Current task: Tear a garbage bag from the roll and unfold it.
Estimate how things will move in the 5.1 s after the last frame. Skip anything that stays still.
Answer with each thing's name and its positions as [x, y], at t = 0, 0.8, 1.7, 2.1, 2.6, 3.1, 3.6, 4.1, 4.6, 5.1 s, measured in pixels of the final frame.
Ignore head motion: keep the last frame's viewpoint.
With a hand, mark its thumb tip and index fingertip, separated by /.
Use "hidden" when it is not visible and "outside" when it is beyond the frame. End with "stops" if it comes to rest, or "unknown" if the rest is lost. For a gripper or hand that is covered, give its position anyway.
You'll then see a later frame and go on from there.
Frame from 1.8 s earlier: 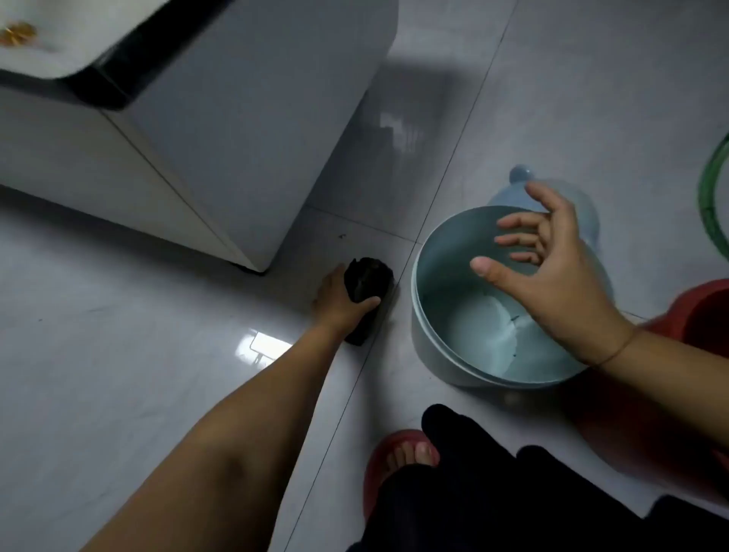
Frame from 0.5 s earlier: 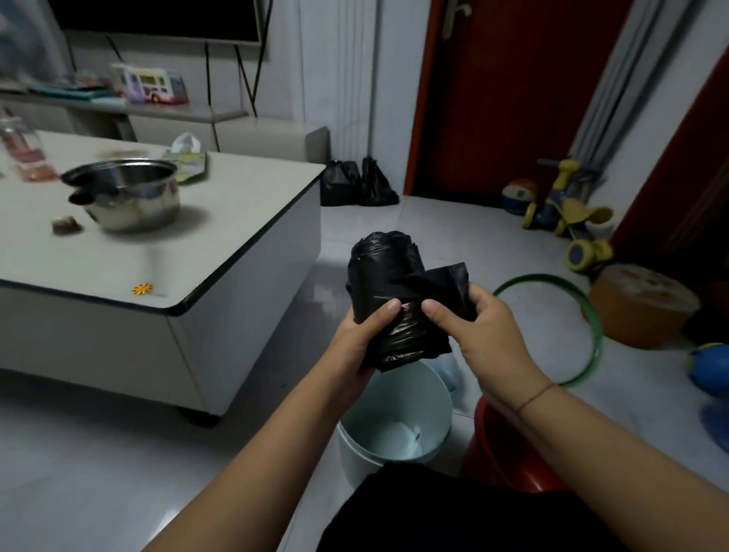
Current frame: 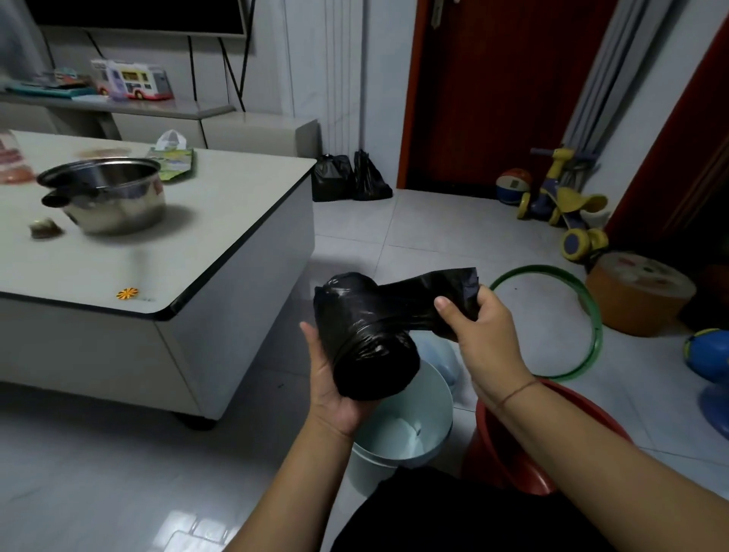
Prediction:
roll of black garbage bags: [362, 336] [370, 322] [351, 334] [360, 332] [361, 333] [331, 356] [289, 380] [297, 418] [294, 424] [282, 402]
black garbage bag: hidden hidden [419, 345] [432, 340] [437, 346] [441, 319] [418, 352] [415, 371] stops
left hand: [316, 315]/[385, 305] [375, 310]/[394, 306] [358, 311]/[365, 305] [355, 307]/[380, 304] [362, 309]/[385, 310] [333, 340]/[363, 330] [299, 375]/[284, 366] [316, 422]/[283, 415] [308, 448]/[266, 425] [294, 400]/[257, 401]
right hand: [437, 296]/[440, 291] [404, 305]/[404, 294] [395, 315]/[378, 312] [406, 301]/[390, 319] [404, 305]/[395, 308] [450, 281]/[434, 287] [422, 311]/[411, 310] [418, 343]/[411, 337] [407, 342]/[401, 336] [417, 337]/[411, 332]

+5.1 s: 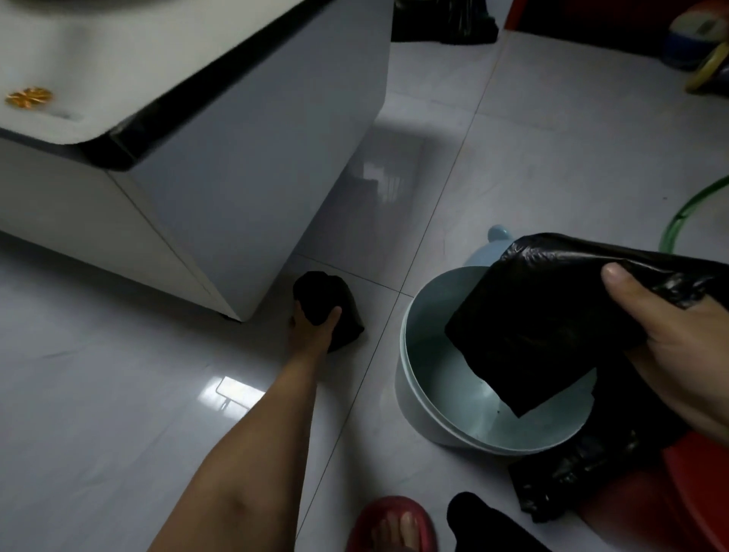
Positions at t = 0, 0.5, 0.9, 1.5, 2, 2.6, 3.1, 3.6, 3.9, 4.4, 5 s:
roll of black garbage bags: [327, 307] [350, 334] [381, 416] stops
black garbage bag: [564, 324] [543, 321] [624, 353] outside outside outside outside outside [702, 304] [629, 298] [621, 313]
left hand: [341, 308]/[296, 300] [360, 351]/[330, 318] [383, 260]/[387, 272] outside outside outside outside [567, 49]/[577, 61] outside/[587, 39] [458, 81]/[459, 112] [440, 144]/[426, 161]
right hand: [608, 271]/[573, 255] [586, 272]/[554, 256] [686, 257]/[632, 252] unknown

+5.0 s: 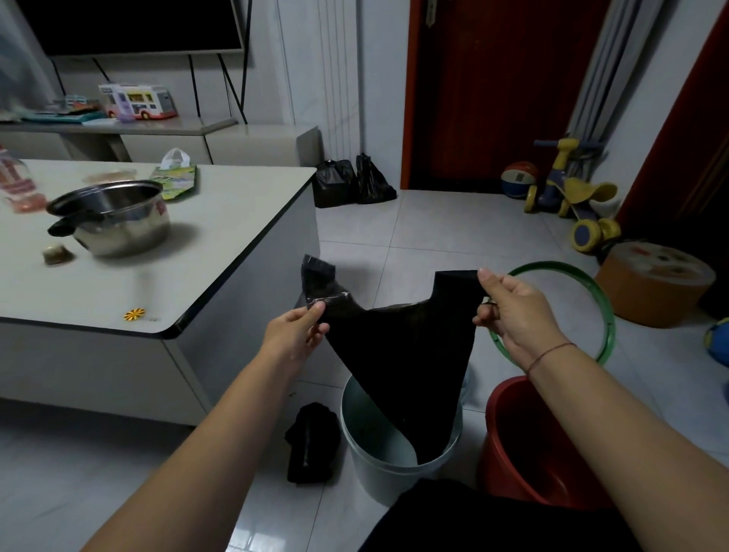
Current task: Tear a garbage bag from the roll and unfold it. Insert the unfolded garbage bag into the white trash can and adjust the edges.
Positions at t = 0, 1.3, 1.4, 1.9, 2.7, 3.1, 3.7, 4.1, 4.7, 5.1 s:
black garbage bag: [408, 359] [401, 361] [410, 354] [394, 338] [398, 375] [393, 400] [395, 393] [393, 394] [393, 404] [394, 405]
left hand: [324, 302]/[322, 308] [415, 306]/[421, 318] [405, 298]/[413, 311] [305, 306]/[318, 313] [381, 286]/[388, 291] [347, 328]/[344, 338] [347, 368]/[341, 375] [335, 355]/[339, 367] [341, 390]/[341, 412] [335, 399]/[337, 417]
right hand: [478, 268]/[471, 278] [407, 301]/[408, 308] [422, 298]/[420, 306] [475, 295]/[470, 302] [432, 341]/[446, 340] [406, 342]/[438, 356] [449, 346]/[445, 360] [443, 340]/[440, 346] [439, 360]/[450, 377] [442, 360]/[448, 373]

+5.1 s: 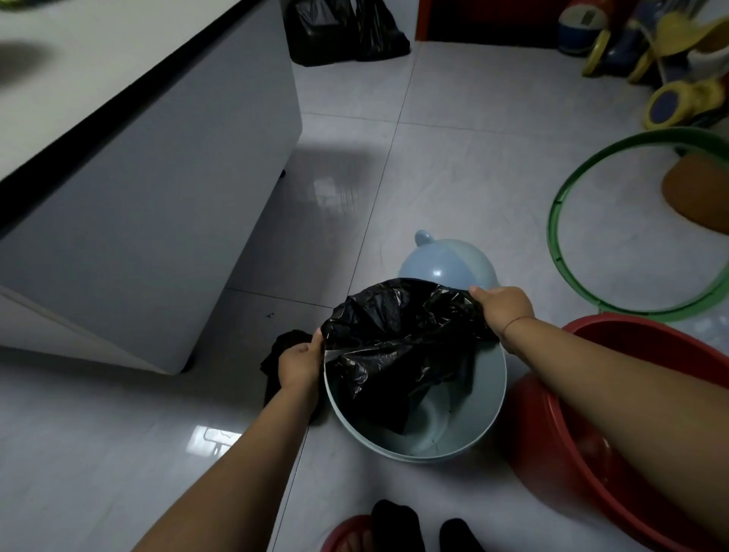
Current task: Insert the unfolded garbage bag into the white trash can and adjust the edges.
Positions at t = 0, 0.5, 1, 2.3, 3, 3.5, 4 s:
black garbage bag: [399, 344] [400, 364] [413, 357] [404, 372] [401, 359] [396, 363] [402, 371]
left hand: [319, 333]/[321, 357] [365, 379]/[328, 310] [380, 457]/[361, 388] [363, 459]/[355, 447] [369, 455]/[356, 422] [363, 449]/[353, 435] [371, 322]/[348, 278]
right hand: [471, 285]/[477, 301] [439, 335]/[454, 281] [483, 447]/[461, 375] [498, 423]/[497, 417] [464, 344]/[469, 319] [441, 309]/[449, 281] [424, 325]/[431, 276]

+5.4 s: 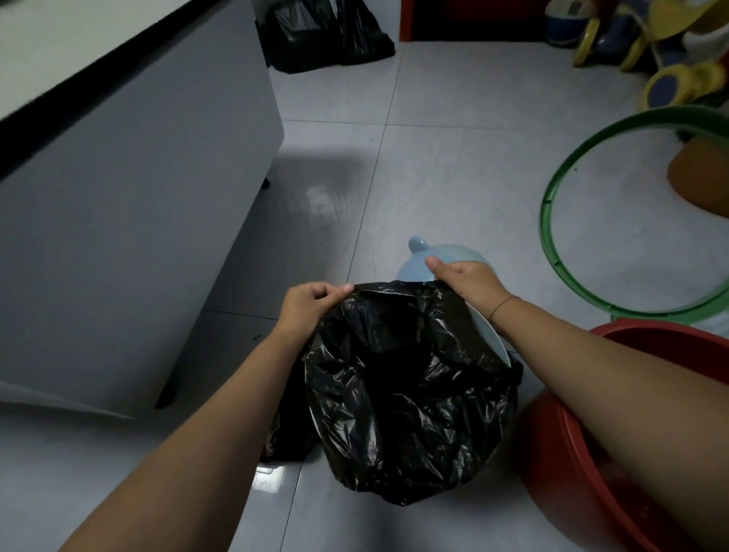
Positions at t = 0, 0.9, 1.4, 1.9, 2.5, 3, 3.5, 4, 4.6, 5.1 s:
black garbage bag: [404, 389] [413, 387] [414, 384] [406, 368] [407, 369] [407, 376] [407, 374] [404, 363] [398, 370] [412, 382]
left hand: [353, 285]/[344, 303] [311, 269]/[328, 284] [368, 381]/[328, 337] [342, 345]/[317, 302] [345, 360]/[309, 321] [353, 384]/[308, 320] [352, 356]/[325, 308] [322, 377]/[321, 308] [347, 373]/[352, 346] [341, 392]/[325, 319]
right hand: [425, 254]/[446, 285] [448, 246]/[468, 273] [457, 341]/[494, 351] [501, 329]/[537, 341] [452, 296]/[486, 317] [450, 298]/[469, 284] [373, 390]/[361, 345] [393, 435]/[389, 388] [379, 347]/[390, 298] [381, 446]/[376, 389]

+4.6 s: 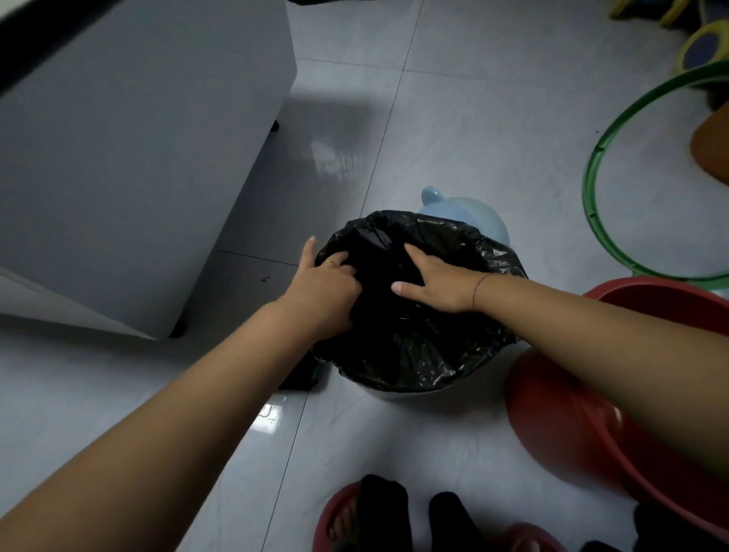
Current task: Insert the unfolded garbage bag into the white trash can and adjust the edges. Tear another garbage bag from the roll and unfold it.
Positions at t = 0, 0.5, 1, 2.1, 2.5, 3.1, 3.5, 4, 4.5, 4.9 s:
roll of black garbage bags: [301, 371] [301, 371] [301, 371] [161, 140] [213, 84] [255, 212] [228, 282] [208, 251] [191, 268] [224, 277]
black garbage bag: [412, 303] [432, 304] [425, 358] stops
left hand: [359, 309]/[364, 286] [354, 325]/[341, 255] [279, 348]/[247, 342] [187, 144]/[236, 143] [355, 121]/[342, 92] [97, 196]/[357, 137] [110, 256]/[281, 183] [216, 186]/[292, 175] [203, 189]/[300, 176] [139, 210]/[307, 176]
right hand: [391, 287]/[403, 244] [392, 371]/[387, 324] [384, 328]/[377, 275] [183, 267]/[229, 253] unknown

